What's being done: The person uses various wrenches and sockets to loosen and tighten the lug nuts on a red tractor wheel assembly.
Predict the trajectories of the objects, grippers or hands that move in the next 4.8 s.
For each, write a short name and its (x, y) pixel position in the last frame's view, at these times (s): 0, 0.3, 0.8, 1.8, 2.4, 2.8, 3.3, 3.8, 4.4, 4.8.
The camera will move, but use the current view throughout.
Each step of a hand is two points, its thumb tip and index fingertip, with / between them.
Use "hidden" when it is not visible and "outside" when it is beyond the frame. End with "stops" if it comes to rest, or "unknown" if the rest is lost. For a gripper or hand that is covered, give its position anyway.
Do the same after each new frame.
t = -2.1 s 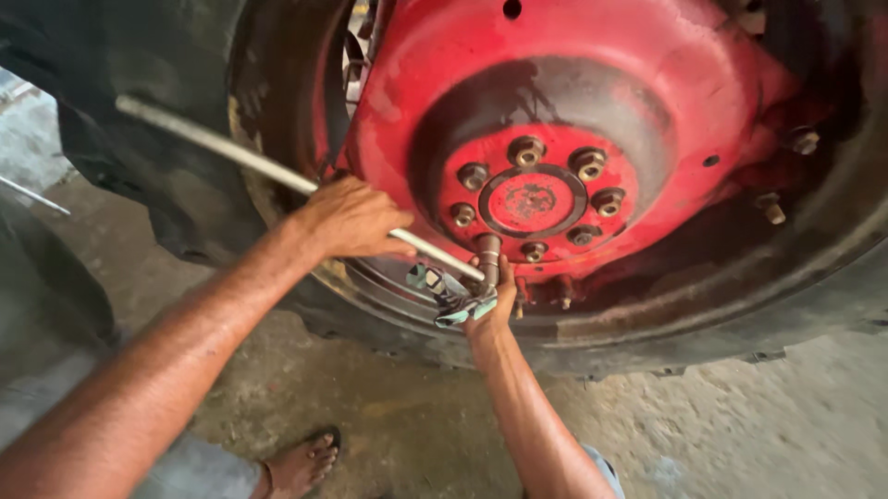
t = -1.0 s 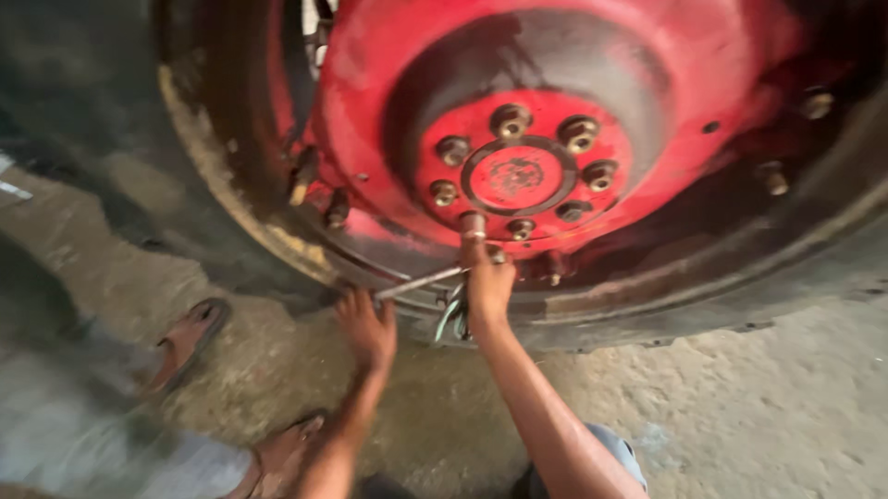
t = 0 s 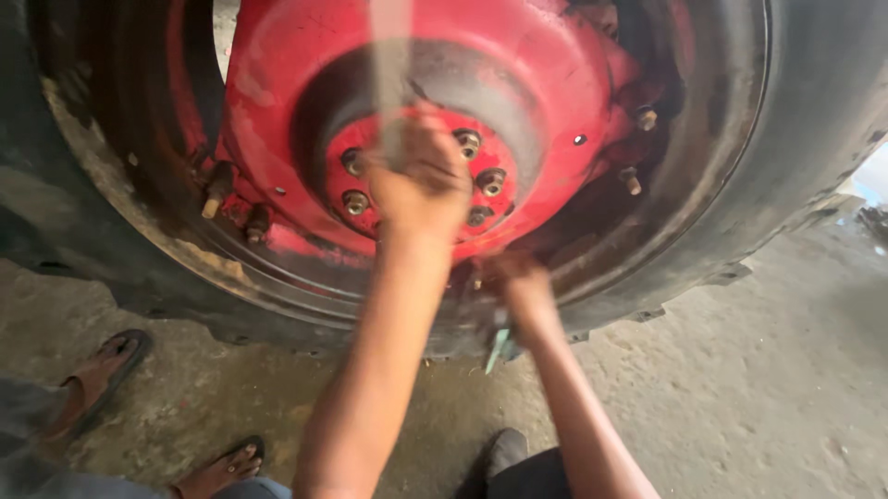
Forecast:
steel sliding T-bar socket wrench: (391, 104) (204, 218) (396, 296) (200, 218) (419, 314) (397, 297) (308, 326) outside outside outside
striped work glove with green trim: (498, 341) (386, 356) (381, 327) (381, 349) (392, 337) (379, 340) (314, 354) outside outside outside
left hand: (372, 142)/(412, 112) (199, 208)/(226, 161) (410, 326)/(398, 308) (243, 220)/(268, 182) (437, 336)/(436, 318) (431, 326)/(424, 310) (333, 341)/(320, 324) outside outside outside
right hand: (503, 259)/(493, 261) (393, 272)/(370, 295) (384, 262)/(405, 256) (395, 265)/(374, 283) (376, 269)/(404, 234) (373, 280)/(378, 260) (277, 269)/(275, 253) outside outside outside

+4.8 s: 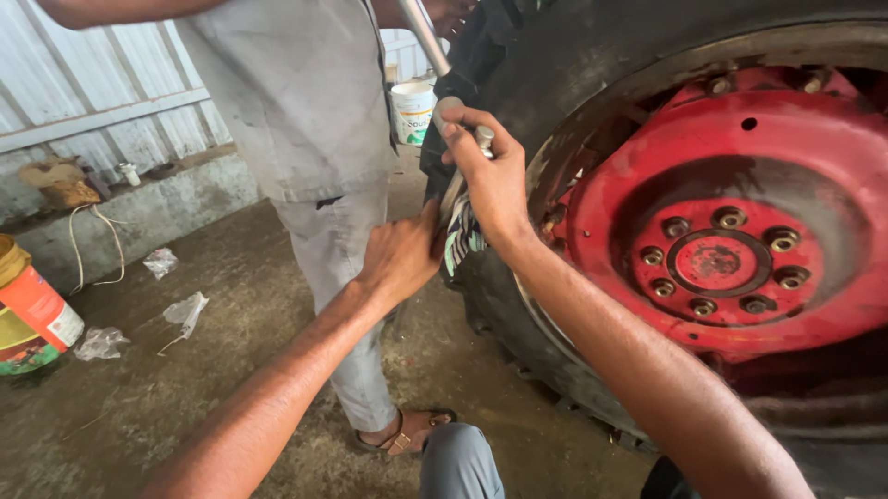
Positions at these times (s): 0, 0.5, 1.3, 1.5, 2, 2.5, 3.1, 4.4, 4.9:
steel sliding T-bar socket wrench: (447, 205) (441, 207) (516, 252) (590, 319) (663, 371) (624, 333) (577, 241) (588, 226) (602, 215)
striped work glove with green trim: (463, 236) (455, 236) (526, 290) (587, 347) (664, 392) (710, 358) (660, 293) (657, 284) (703, 402)
left hand: (440, 231)/(431, 218) (439, 235)/(426, 220) (506, 287)/(509, 266) (574, 352)/(581, 331) (650, 398)/(663, 375) (691, 343)/(706, 327) (659, 267)/(674, 252) (649, 256)/(674, 237) (767, 231)/(754, 228)
right hand: (450, 130)/(444, 119) (448, 135)/(437, 124) (542, 212)/(537, 195) (614, 287)/(608, 273) (682, 350)/(677, 337) (779, 337)/(773, 322) (738, 271)/(722, 251) (740, 254)/(721, 244) (728, 354)/(706, 343)

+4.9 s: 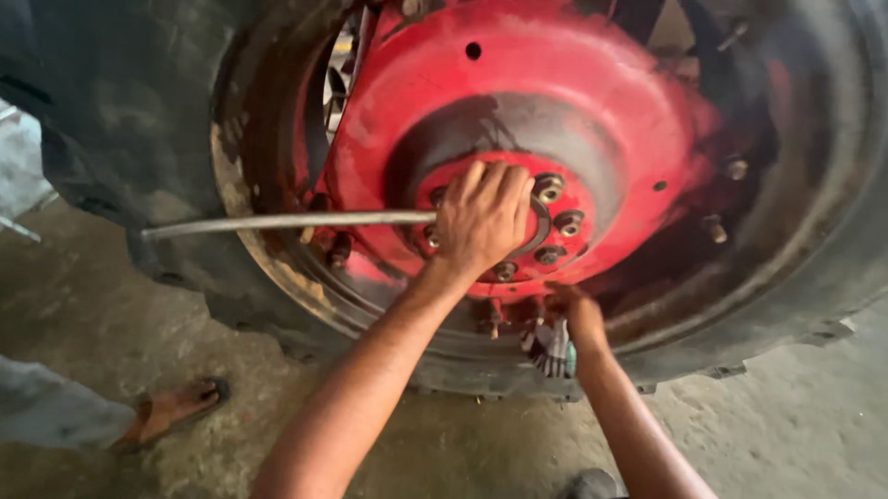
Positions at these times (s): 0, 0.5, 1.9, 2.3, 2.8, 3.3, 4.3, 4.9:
steel sliding T-bar socket wrench: (333, 219) (335, 210) (336, 224) (283, 164) (324, 82) (299, 131) (279, 110) (256, 112)
striped work glove with green trim: (551, 348) (517, 348) (489, 247) (474, 251) (475, 247) (479, 240) (501, 310) (509, 310)
left hand: (531, 175)/(517, 173) (531, 173)/(516, 176) (358, 201)/(370, 194) (334, 164)/(345, 168) (394, 99)/(406, 111) (357, 140)/(373, 145) (535, 151)/(525, 141) (535, 149)/(522, 146)
right hand: (559, 289)/(538, 282) (538, 285)/(524, 282) (507, 176)/(488, 172) (504, 186)/(473, 189) (520, 188)/(490, 186) (526, 181)/(503, 179) (520, 255)/(510, 258) (516, 258)/(506, 254)

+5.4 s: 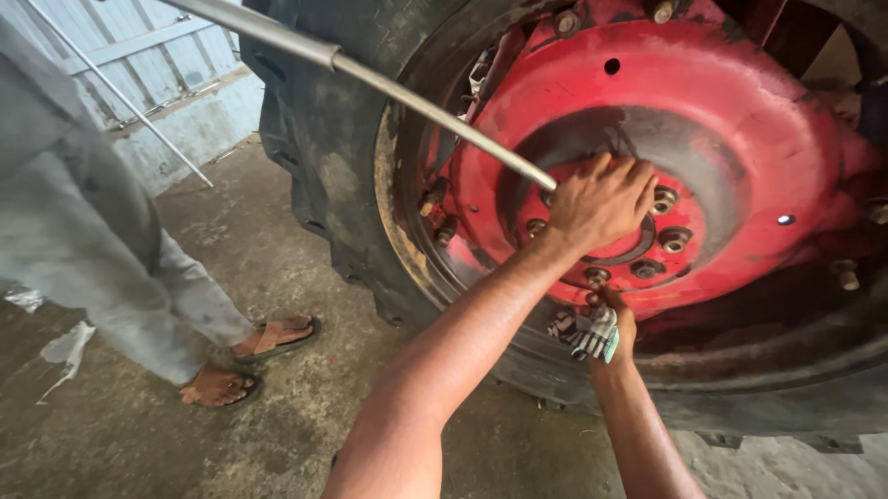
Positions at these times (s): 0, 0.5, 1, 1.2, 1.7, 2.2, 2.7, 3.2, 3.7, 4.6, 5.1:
steel sliding T-bar socket wrench: (437, 115) (455, 134) (455, 138) (455, 142) (457, 184) (460, 192) (456, 189) (481, 235) (486, 231) (510, 246) (511, 252)
striped work glove with green trim: (587, 331) (592, 335) (603, 332) (599, 335) (594, 337) (578, 341) (569, 335) (567, 315) (570, 301) (464, 289) (468, 293)
left hand: (653, 185)/(639, 175) (647, 185)/(632, 178) (649, 183)/(634, 178) (647, 183)/(634, 176) (641, 174)/(626, 173) (634, 174)/(616, 177) (633, 169)/(614, 174) (591, 162)/(589, 165) (538, 229)/(530, 211) (452, 241)/(438, 250) (454, 277)/(453, 266)
right hand: (606, 288)/(597, 287) (612, 291)/(599, 289) (634, 289)/(621, 290) (629, 289)/(618, 291) (621, 295)/(611, 295) (624, 274)/(591, 278) (609, 268)/(580, 274) (612, 241)/(591, 243) (594, 213)/(590, 213) (465, 227)/(458, 245) (470, 235)/(465, 255)

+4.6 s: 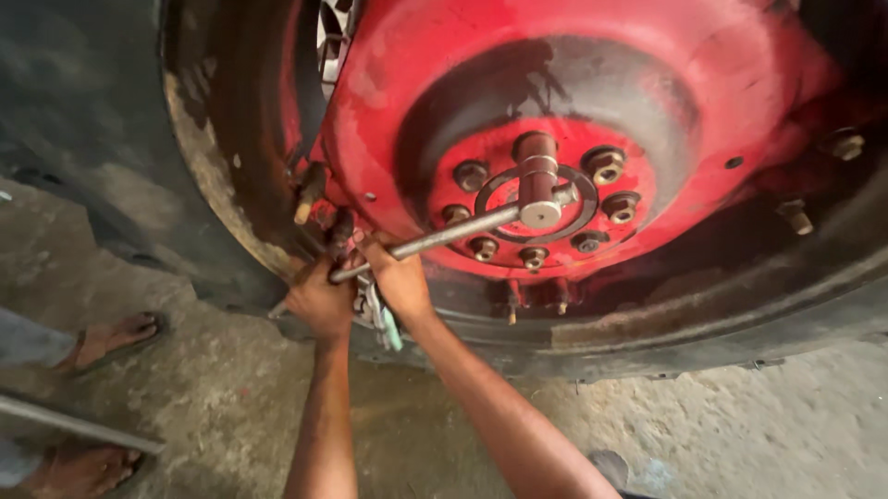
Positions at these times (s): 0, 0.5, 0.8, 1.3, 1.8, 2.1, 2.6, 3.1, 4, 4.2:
steel sliding T-bar socket wrench: (423, 243) (425, 251) (437, 263) (451, 275) (466, 280) (460, 277) (471, 280) (498, 281) (493, 296) (419, 284)
striped work glove with green trim: (379, 313) (384, 317) (357, 326) (388, 343) (430, 359) (445, 359) (471, 355) (496, 357) (498, 333) (485, 319)
left hand: (351, 250)/(336, 265) (365, 294)/(360, 280) (353, 303)/(358, 289) (390, 318)/(386, 316) (437, 328)/(433, 331) (440, 326)/(437, 324) (448, 318)/(460, 321) (490, 316)/(500, 313) (464, 344)/(460, 340) (348, 302)/(341, 287)
right hand: (361, 236)/(358, 259) (370, 244)/(370, 271) (368, 247)/(377, 276) (380, 259)/(385, 290) (418, 285)/(410, 292) (413, 287)/(418, 308) (439, 284)/(443, 300) (465, 298)/(489, 291) (523, 240)/(520, 198) (546, 233)/(544, 198)

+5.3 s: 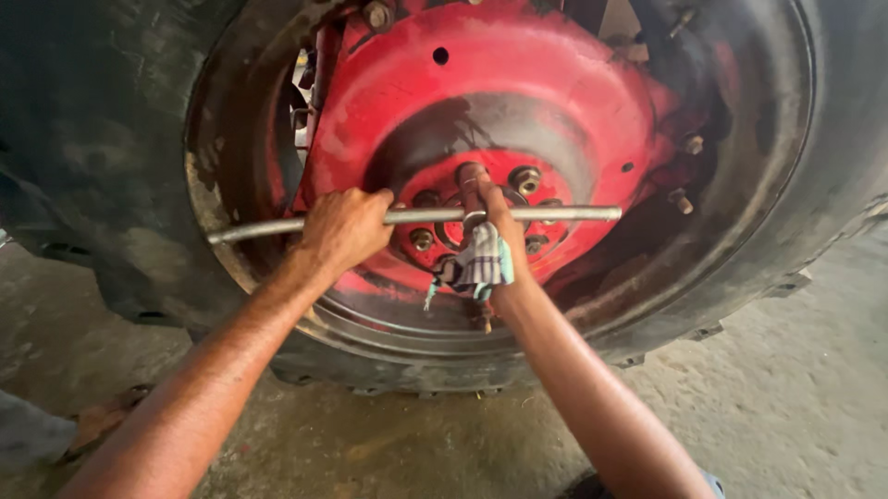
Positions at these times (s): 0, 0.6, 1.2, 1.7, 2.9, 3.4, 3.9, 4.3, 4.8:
steel sliding T-bar socket wrench: (416, 215) (507, 212) (532, 210) (535, 203) (507, 199) (480, 203) (538, 195) (509, 209) (493, 226)
striped work glove with green trim: (475, 263) (597, 248) (610, 241) (620, 238) (618, 195) (554, 166) (559, 96) (530, 120) (502, 238)
left hand: (389, 216)/(382, 210) (424, 215)/(421, 201) (429, 190)/(412, 198) (418, 190)/(409, 200) (362, 267)/(346, 266) (370, 289)/(360, 283) (443, 277)/(435, 287) (493, 303)/(489, 323) (485, 305)/(486, 314)
right hand: (486, 176)/(465, 205) (666, 180)/(628, 194) (673, 188)/(662, 180) (682, 177)/(674, 183) (709, 99)/(679, 108) (665, 59)/(636, 75) outside/(598, 5) outside/(523, 5) (501, 124)/(497, 142)

